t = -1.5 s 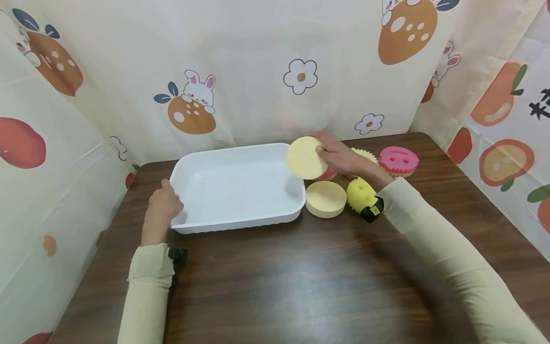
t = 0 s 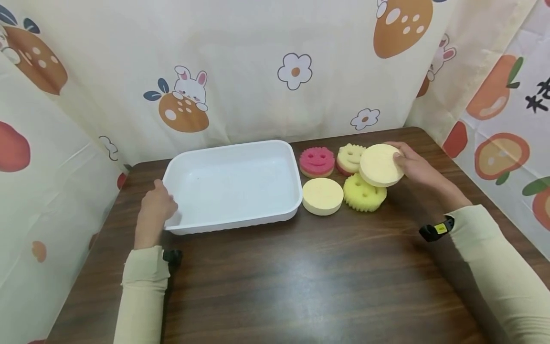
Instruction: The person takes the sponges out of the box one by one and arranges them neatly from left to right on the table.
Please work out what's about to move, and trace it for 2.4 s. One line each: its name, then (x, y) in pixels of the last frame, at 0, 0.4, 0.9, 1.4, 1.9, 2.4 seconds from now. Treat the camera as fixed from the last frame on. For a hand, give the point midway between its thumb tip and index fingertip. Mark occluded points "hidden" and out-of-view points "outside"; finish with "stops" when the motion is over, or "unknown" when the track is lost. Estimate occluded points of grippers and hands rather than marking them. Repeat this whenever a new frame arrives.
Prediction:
round pale yellow sponge: (382, 165) (393, 168) (408, 172) (416, 177) (406, 184) (407, 186)
right hand: (391, 147) (404, 149) (425, 155) (434, 162) (423, 171) (426, 173)

